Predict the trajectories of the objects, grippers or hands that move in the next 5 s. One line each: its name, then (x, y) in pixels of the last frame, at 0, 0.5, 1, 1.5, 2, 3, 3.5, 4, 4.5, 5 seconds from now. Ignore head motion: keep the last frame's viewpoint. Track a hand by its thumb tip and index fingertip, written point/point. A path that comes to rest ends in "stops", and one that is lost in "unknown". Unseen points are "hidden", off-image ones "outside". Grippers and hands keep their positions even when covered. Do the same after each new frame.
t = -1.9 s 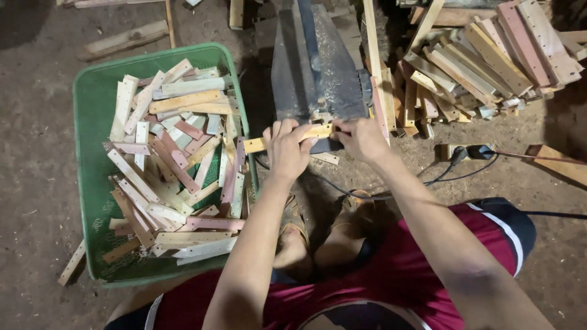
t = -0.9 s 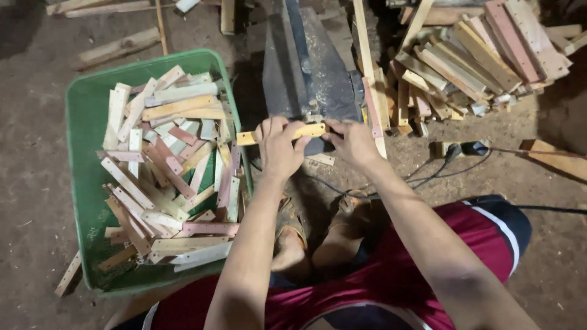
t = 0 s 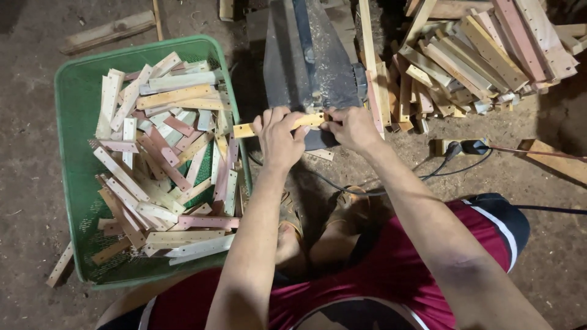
yellow wooden slat with holes: (279, 125) (279, 124) (278, 123) (278, 123) (278, 122) (416, 69) (559, 27) hidden hidden hidden
pale green wooden slat: (230, 192) (230, 192) (230, 192) (230, 192) (230, 192) hidden hidden hidden hidden (214, 181)
left hand: (305, 129)/(303, 119) (304, 127)/(302, 119) (304, 126)/(301, 118) (304, 125)/(301, 115) (304, 124)/(299, 114) (442, 104)/(456, 82) (554, 93)/(569, 65) (372, 174)/(377, 173) (221, 199)/(217, 195) (209, 190)/(199, 179)
right hand: (327, 129)/(327, 122) (326, 129)/(327, 121) (326, 126)/(329, 119) (325, 128)/(328, 119) (325, 124)/(329, 118) (445, 106)/(454, 110) (542, 62)/(549, 64) (398, 127)/(394, 154) (216, 194)/(212, 188) (222, 177)/(215, 164)

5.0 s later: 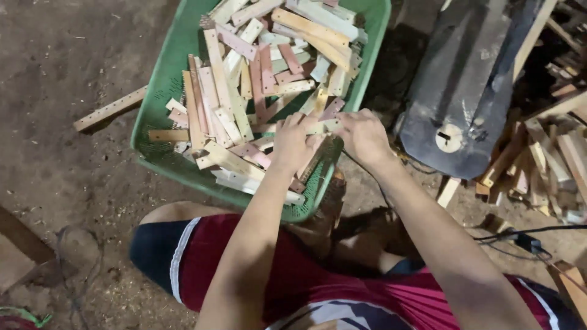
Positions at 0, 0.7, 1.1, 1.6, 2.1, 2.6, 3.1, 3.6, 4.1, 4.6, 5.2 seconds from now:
wide pink wooden slat with holes: hidden hidden hidden (319, 124) (398, 147) (422, 144) (427, 132) (425, 127) stops
pale green wooden slat: (312, 129) (271, 131) stops
narrow pink wooden slat: (326, 116) (322, 120) (319, 122) (289, 136) stops
left hand: (316, 137)/(316, 121) (317, 151)/(314, 151) (311, 133)/(307, 129) (321, 131)/(317, 113) (406, 161)/(417, 147) (440, 161)/(457, 146) (452, 151)/(460, 141) (452, 146)/(461, 137) stops
right hand: (336, 132)/(337, 117) (345, 143)/(346, 140) (342, 137)/(340, 132) (345, 138)/(343, 129) (438, 167)/(461, 150) (462, 167)/(466, 156) (463, 158)/(465, 147) stops

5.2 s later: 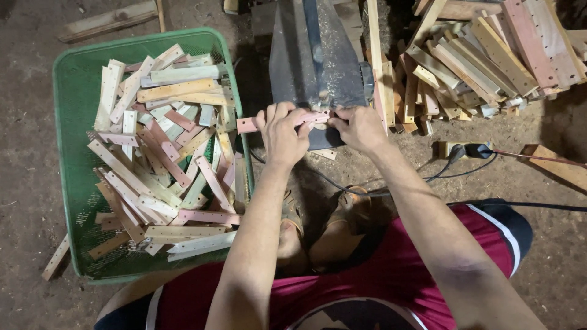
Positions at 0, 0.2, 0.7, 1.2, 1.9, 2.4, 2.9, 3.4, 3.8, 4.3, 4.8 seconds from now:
left hand: (308, 124)/(309, 117) (309, 123)/(309, 116) (309, 122)/(309, 114) (308, 121)/(309, 113) (251, 112)/(250, 108) (313, 133)/(312, 120) (313, 129)/(310, 121) (311, 128)/(310, 120) (311, 127)/(311, 117) stops
right hand: (334, 126)/(334, 118) (333, 128)/(333, 120) (333, 127)/(335, 118) (333, 125)/(336, 118) (322, 154)/(330, 134) (332, 134)/(332, 121) (332, 126)/(331, 115) stops

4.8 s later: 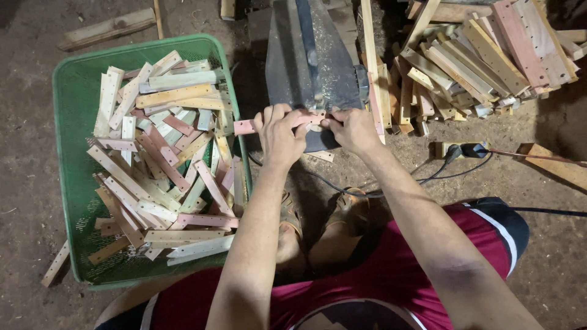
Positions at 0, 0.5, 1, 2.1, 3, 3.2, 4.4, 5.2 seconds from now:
wide pink wooden slat with holes: (280, 123) (280, 122) (280, 122) (555, 10) hidden hidden hidden hidden
pale cream wooden slat with holes: (118, 171) (118, 171) (118, 171) (118, 171) (118, 171) (118, 171) (117, 177) (163, 167)
left hand: (306, 125)/(306, 116) (306, 125)/(305, 115) (306, 124)/(304, 114) (558, 54)/outside (279, 150)/(273, 134) (197, 158)/(187, 152) (133, 189)/(100, 192) (154, 165)/(170, 174)
right hand: (328, 127)/(328, 118) (328, 123)/(330, 115) (329, 123)/(332, 115) (575, 59)/outside (278, 157)/(275, 145) (215, 182)/(210, 172) (132, 209)/(138, 205) (205, 180)/(202, 167)

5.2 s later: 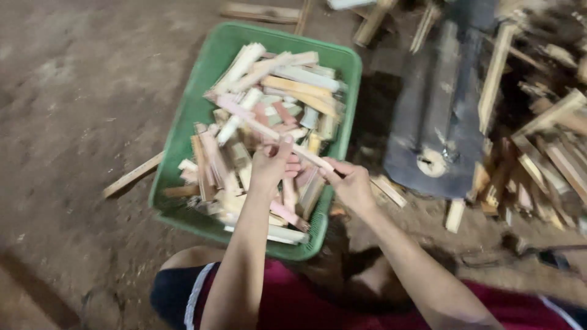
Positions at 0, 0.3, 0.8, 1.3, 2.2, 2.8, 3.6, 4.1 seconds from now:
pale cream wooden slat with holes: (283, 141) (380, 164) (407, 162) (403, 157) (402, 156) (402, 155) (409, 162) (408, 163)
left hand: (292, 137)/(292, 150) (380, 161)/(378, 159) (427, 178)/(430, 164) (429, 173)/(430, 161) (426, 169)/(429, 161) (426, 168)/(428, 160) (426, 177)/(430, 167) (426, 176)/(427, 166)
right hand: (321, 169)/(324, 156) (415, 198)/(424, 182) (446, 183)/(449, 172) (442, 177)/(443, 167) (440, 178)/(443, 169) (441, 179)/(444, 171) (446, 192)/(449, 180) unknown

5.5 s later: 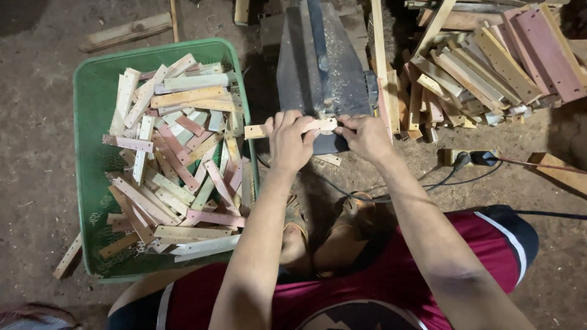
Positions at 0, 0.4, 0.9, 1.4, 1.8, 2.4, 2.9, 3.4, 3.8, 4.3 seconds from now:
pale cream wooden slat with holes: (291, 128) (291, 128) (290, 126) (290, 126) (290, 124) (290, 125) (290, 124) (291, 125) (275, 116) (293, 126)
left hand: (316, 133)/(313, 122) (315, 132)/(313, 121) (316, 130)/(313, 121) (315, 130)/(312, 121) (315, 129)/(312, 120) (314, 128)/(312, 120) (314, 127)/(312, 118) (314, 130)/(313, 121) (279, 123)/(280, 118) (306, 137)/(298, 130)
right hand: (339, 133)/(337, 123) (338, 130)/(336, 122) (337, 130)/(338, 120) (338, 131)/(339, 122) (339, 134)/(340, 124) (340, 130)/(342, 122) (338, 133)/(340, 124) (338, 131)/(338, 121) (336, 145)/(336, 137) (332, 142)/(335, 133)

